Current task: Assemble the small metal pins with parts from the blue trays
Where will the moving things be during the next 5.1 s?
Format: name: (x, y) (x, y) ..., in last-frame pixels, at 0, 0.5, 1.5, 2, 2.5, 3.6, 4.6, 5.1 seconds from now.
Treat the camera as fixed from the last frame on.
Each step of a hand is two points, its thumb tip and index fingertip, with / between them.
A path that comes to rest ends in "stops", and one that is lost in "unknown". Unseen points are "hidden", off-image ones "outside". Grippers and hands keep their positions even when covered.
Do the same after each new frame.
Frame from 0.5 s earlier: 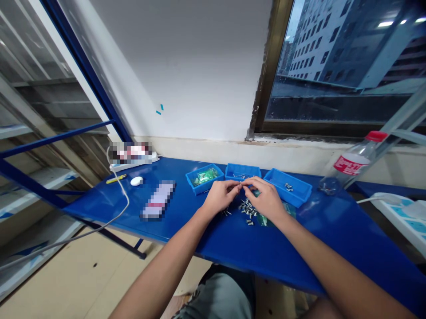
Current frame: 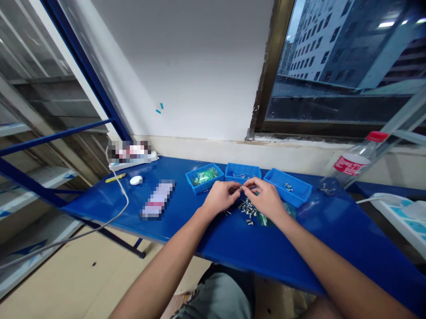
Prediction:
small metal pin with sleeve: (241, 187) (242, 185) (241, 184) (242, 184) (258, 177) hidden hidden hidden
left hand: (241, 192)/(244, 192) (240, 191)/(245, 185) (240, 190)/(242, 182) (241, 188)/(240, 178) (240, 198)/(242, 191) (240, 187)/(240, 179) (246, 191)/(238, 187) (244, 185)/(242, 179)
right hand: (244, 188)/(243, 188) (245, 190)/(244, 188) (243, 188)/(244, 185) (245, 188)/(242, 185) (262, 179)/(257, 175) (246, 185)/(242, 183) (244, 185)/(245, 187) (243, 187)/(242, 189)

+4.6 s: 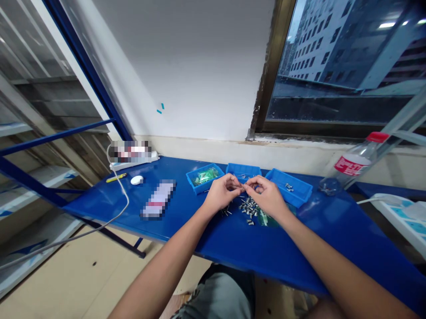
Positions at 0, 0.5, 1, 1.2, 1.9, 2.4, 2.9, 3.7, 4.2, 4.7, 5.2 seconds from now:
thin metal pin: (242, 185) (243, 182) (244, 181) (251, 175) hidden hidden hidden hidden hidden hidden hidden
left hand: (246, 191)/(238, 187) (244, 185)/(242, 179) (244, 186)/(245, 184) (238, 179)/(239, 176) (230, 173)/(232, 171) (232, 175)/(235, 173) (242, 186)/(245, 183) (244, 187)/(244, 182) (243, 195)/(245, 173) (241, 182)/(235, 168) (244, 186)/(240, 168)
right hand: (245, 185)/(246, 187) (243, 187)/(242, 189) (244, 186)/(243, 187) (249, 179)/(247, 182) (241, 196)/(238, 196) (247, 194)/(240, 190) (247, 184)/(246, 182) (244, 190)/(243, 187) stops

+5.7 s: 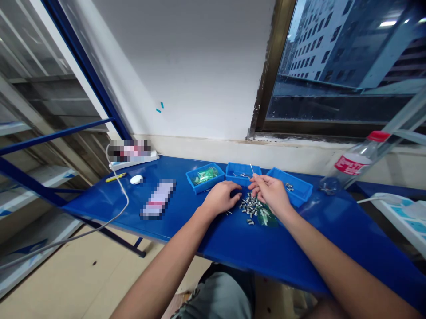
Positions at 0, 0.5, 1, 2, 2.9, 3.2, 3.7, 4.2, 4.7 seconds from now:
left hand: (241, 196)/(244, 191) (256, 204)/(257, 204) (256, 202)/(261, 197) (242, 182)/(237, 168) (247, 187)/(244, 175) (244, 183)/(238, 174) stops
right hand: (253, 175)/(251, 181) (260, 171)/(255, 178) (262, 171)/(257, 177) (244, 184)/(247, 179) (247, 184)/(247, 175) (249, 182)/(249, 180) (246, 185)/(247, 175) (251, 180)/(251, 179) (247, 183)/(248, 177)

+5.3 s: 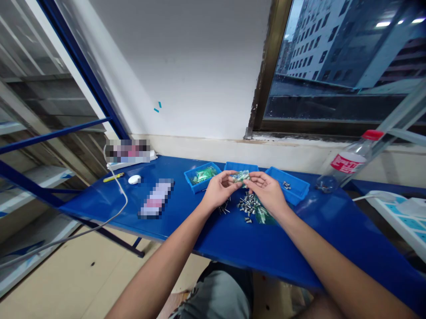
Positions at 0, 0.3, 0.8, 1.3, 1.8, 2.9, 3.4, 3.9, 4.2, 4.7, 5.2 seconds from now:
small green plastic bag: (240, 177) (228, 170) (205, 175) hidden hidden hidden hidden hidden hidden hidden hidden
left hand: (244, 185)/(239, 175) (226, 173)/(227, 172) (201, 180)/(201, 181) (237, 172)/(240, 170) (243, 180)/(246, 178) (242, 183)/(245, 181) (243, 183)/(246, 180) (242, 187)/(247, 182) (240, 186)/(245, 181) (246, 184)/(246, 188) (245, 185)/(245, 183)
right hand: (245, 181)/(248, 178) (247, 178)/(248, 176) (237, 197)/(237, 196) (236, 204)/(233, 205) (247, 183)/(248, 178) (247, 185)/(243, 179) stops

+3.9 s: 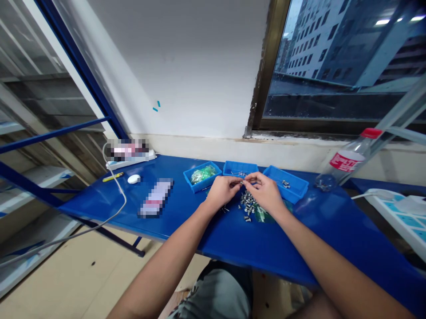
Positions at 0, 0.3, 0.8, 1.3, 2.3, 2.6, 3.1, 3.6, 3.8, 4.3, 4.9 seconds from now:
left hand: (241, 186)/(246, 182) (239, 185)/(244, 180) (245, 183)/(246, 187) (244, 184)/(245, 182) (240, 184)/(242, 176) (240, 183)/(240, 169) (256, 208)/(257, 197) (243, 195)/(249, 193) (239, 194)/(247, 192) (239, 183)/(244, 175) (239, 187)/(251, 175)
right hand: (244, 182)/(245, 181) (243, 184)/(244, 180) (245, 184)/(244, 181) (246, 184)/(243, 180) (243, 183)/(244, 182) (246, 182)/(247, 176) (265, 173)/(260, 169) (265, 175)/(267, 176) (262, 175)/(263, 175) (248, 181)/(244, 180) (245, 185)/(243, 183)

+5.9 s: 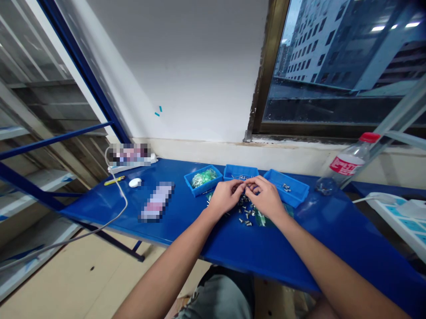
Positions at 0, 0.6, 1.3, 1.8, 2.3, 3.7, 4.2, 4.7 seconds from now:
left hand: (245, 187)/(247, 184) (240, 189)/(243, 185) (258, 210)/(256, 196) (248, 202)/(252, 198) (242, 194)/(247, 190) (244, 188)/(248, 188) (241, 189)/(247, 183) (242, 190)/(245, 187)
right hand: (248, 188)/(244, 186) (245, 187)/(245, 186) (267, 180)/(267, 181) (264, 179)/(266, 179) (257, 181)/(255, 182) (248, 189)/(243, 187) stops

